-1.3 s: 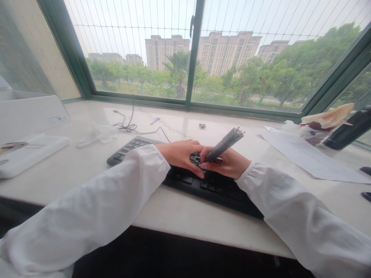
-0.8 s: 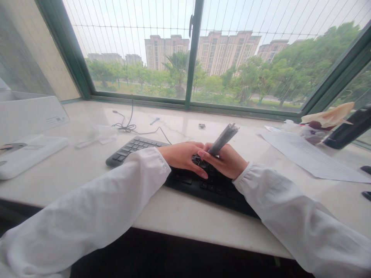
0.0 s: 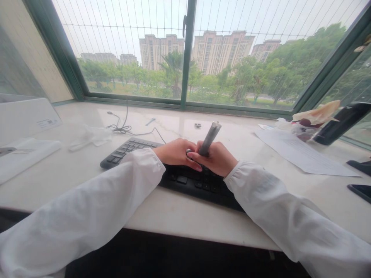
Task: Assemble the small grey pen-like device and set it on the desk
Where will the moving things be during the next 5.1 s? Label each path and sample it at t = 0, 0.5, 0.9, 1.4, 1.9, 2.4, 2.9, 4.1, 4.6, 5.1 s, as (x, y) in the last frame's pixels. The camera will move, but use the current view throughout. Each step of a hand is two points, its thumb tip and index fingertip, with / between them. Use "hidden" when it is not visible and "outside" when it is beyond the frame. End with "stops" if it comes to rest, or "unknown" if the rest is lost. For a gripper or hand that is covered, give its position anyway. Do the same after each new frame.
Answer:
grey pen-like device: (209, 140) (211, 142) (213, 142) (206, 140) (201, 136) (196, 132) stops
left hand: (201, 171)/(201, 162) (198, 170)/(198, 163) (198, 168)/(197, 164) (201, 167)/(198, 163) (203, 153)/(205, 143) (196, 149)/(202, 143) (193, 148)/(199, 141) (196, 148)/(197, 141) (192, 149)/(200, 142) (194, 150)/(200, 143)
right hand: (191, 155)/(199, 159) (193, 156)/(202, 159) (194, 155)/(203, 159) (193, 165)/(195, 160) (193, 164)/(193, 160) (198, 161)/(197, 159) (200, 164)/(198, 160) (200, 157)/(199, 159) (200, 159)/(199, 160) (200, 160)/(199, 161)

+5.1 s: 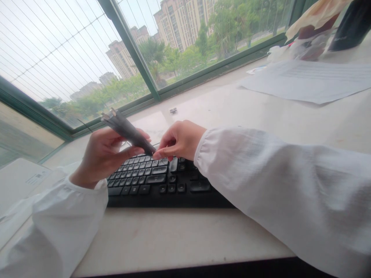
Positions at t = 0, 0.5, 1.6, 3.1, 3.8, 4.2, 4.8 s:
grey pen-like device: (129, 132) (129, 134) (130, 138) (130, 139) (132, 142) (132, 138) (143, 133)
left hand: (144, 150)/(145, 139) (144, 151)/(146, 142) (147, 157)/(148, 148) (148, 156)/(149, 148) (147, 157)/(150, 149) (147, 155)/(150, 145) (150, 150)/(151, 142)
right hand: (154, 160)/(160, 159) (154, 160)/(161, 158) (153, 161)/(161, 160) (157, 158)/(161, 157) (158, 159)/(162, 159) (165, 159)/(165, 154) (165, 161)/(160, 158)

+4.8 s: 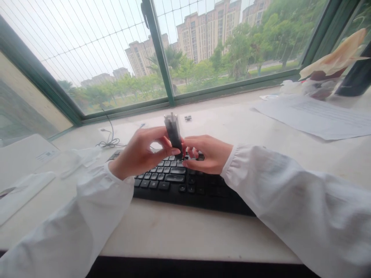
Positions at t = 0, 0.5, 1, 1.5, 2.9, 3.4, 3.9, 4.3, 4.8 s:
grey pen-like device: (174, 135) (174, 133) (179, 133) (181, 132) (178, 132) (176, 132) (176, 135) (177, 132) (174, 130)
left hand: (179, 151)/(178, 144) (176, 151)/(179, 143) (174, 182)/(187, 158) (173, 184)/(185, 167) (180, 173)/(183, 162) unknown
right hand: (185, 163)/(181, 159) (172, 160)/(177, 159) (173, 159)/(177, 161) (173, 156)/(181, 161) (170, 157)/(174, 157) (167, 157)/(172, 159) (169, 166)/(172, 160) (174, 167)/(176, 164) (178, 169)/(176, 169)

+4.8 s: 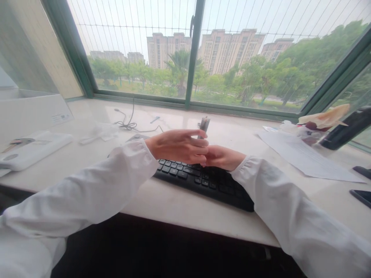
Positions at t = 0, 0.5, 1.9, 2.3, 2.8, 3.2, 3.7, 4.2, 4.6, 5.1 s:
grey pen-like device: (203, 133) (199, 130) (198, 130) (198, 130) (213, 143) (212, 138) (214, 140) (222, 143) (226, 152) (221, 155)
left hand: (194, 152)/(196, 159) (196, 156)/(196, 161) (197, 158)/(197, 163) (196, 157)/(198, 161) (191, 148)/(197, 149) (188, 140)/(192, 138) (199, 173)/(202, 156) (199, 173)/(201, 158) (199, 172)/(202, 156) (201, 170)/(202, 158)
right hand: (200, 164)/(194, 164) (199, 158)/(198, 159) (201, 154)/(198, 157) (200, 155)/(198, 155) (192, 161)/(197, 157) (191, 156)/(196, 159) (192, 157)/(196, 158) (193, 163)/(197, 157) (195, 159)/(198, 156) (188, 151)/(195, 152)

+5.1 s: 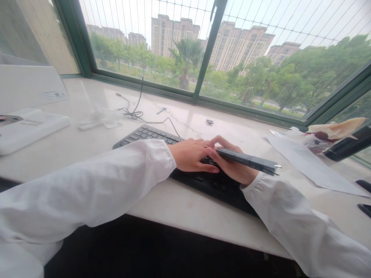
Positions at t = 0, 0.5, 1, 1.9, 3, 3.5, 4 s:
grey pen-like device: (246, 160) (248, 158) (248, 160) (247, 160) (258, 143) (267, 138) (263, 138)
small black keycap: hidden hidden hidden hidden hidden (207, 147) (194, 132)
left hand: (219, 172)/(217, 159) (216, 162)/(216, 160) (214, 166)/(214, 163) (215, 165)/(212, 163) (209, 146)/(201, 147) (205, 149)/(210, 148) (195, 135)/(199, 133)
right hand: (208, 151)/(212, 152) (208, 145)/(213, 153) (209, 145)/(215, 152) (210, 143)/(216, 151) (224, 134)/(230, 139) (234, 127)/(233, 138) (238, 125)/(231, 138)

